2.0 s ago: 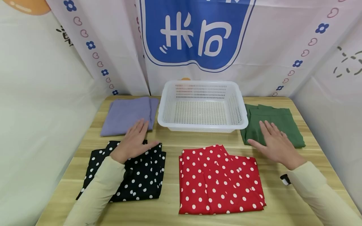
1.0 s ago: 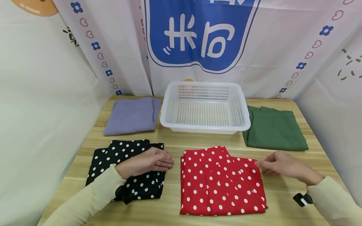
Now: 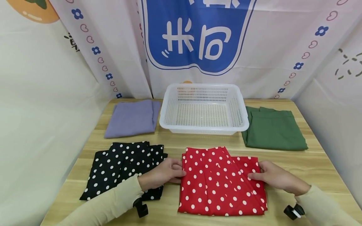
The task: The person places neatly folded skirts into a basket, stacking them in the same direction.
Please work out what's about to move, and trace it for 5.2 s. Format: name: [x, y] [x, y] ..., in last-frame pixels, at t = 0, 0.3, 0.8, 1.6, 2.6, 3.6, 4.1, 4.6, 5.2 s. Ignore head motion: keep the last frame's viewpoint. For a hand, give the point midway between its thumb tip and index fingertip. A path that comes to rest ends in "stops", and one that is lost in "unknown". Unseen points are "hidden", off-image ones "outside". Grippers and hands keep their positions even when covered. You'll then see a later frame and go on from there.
red polka-dot folded skirt: [221, 183] [221, 180] [218, 169] [205, 119] [204, 108] [203, 113] stops
green folded skirt: [274, 129] [274, 129] [274, 129] [274, 129] [274, 129] [274, 129] [273, 128] [272, 130] [274, 143]
left hand: [182, 170] [181, 168] [172, 153] [161, 109] [170, 100] [169, 108] unknown
right hand: [241, 172] [243, 169] [246, 157] [233, 110] [226, 98] [255, 111] [250, 127] [250, 130] [251, 143]

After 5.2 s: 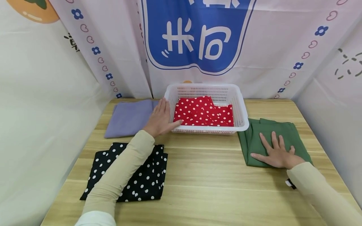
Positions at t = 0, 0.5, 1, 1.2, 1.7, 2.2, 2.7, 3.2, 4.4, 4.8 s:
green folded skirt: [274, 143] [276, 160] [269, 163] [261, 165] [231, 169] [221, 167] stops
right hand: [251, 143] [253, 160] [245, 163] [236, 165] [208, 168] [199, 165] [230, 148] [245, 149] [236, 156] [236, 156]

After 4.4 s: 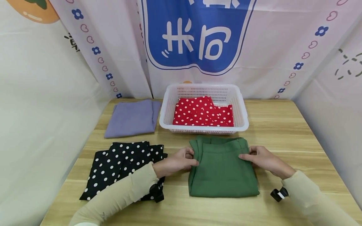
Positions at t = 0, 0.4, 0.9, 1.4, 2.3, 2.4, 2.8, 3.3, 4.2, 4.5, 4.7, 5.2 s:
green folded skirt: [222, 168] [222, 168] [222, 168] [222, 172] [218, 165] [217, 159] [210, 121] [204, 102] [203, 111] stops
left hand: [192, 159] [192, 155] [193, 156] [192, 158] [182, 149] [180, 142] [174, 108] [175, 90] [165, 95] [154, 105] [146, 116] [143, 149]
right hand: [236, 156] [236, 156] [236, 156] [236, 157] [236, 145] [236, 138] [228, 108] [220, 92] [227, 94] [234, 92] [233, 97] [228, 105]

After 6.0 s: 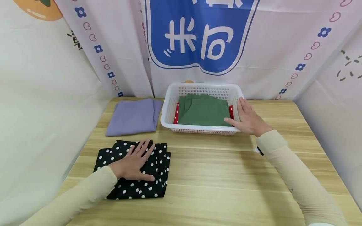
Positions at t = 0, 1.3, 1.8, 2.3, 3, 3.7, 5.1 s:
black polka-dot folded skirt: hidden hidden [197, 165] [197, 165] [197, 165] [198, 165] [203, 150]

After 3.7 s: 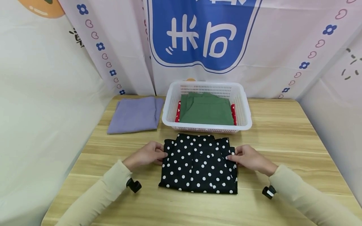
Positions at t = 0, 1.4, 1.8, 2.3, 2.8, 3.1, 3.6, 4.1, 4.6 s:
black polka-dot folded skirt: [199, 164] [204, 149] [205, 117] [205, 103] [205, 106] [205, 106] [206, 110] stops
left hand: [163, 155] [159, 136] [164, 106] [167, 92] [169, 95] [170, 95] [159, 92] [138, 103] [139, 112]
right hand: [226, 159] [238, 141] [234, 111] [231, 95] [232, 97] [232, 97] [235, 93] [230, 95] [230, 104]

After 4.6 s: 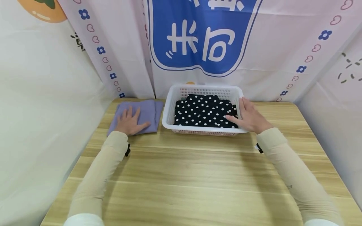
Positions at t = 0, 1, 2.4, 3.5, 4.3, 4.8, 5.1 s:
purple folded skirt: [135, 117] [136, 120] [142, 161] [195, 163] stops
left hand: [139, 115] [146, 121] [155, 164] [208, 165] [161, 147] [159, 151] [163, 154]

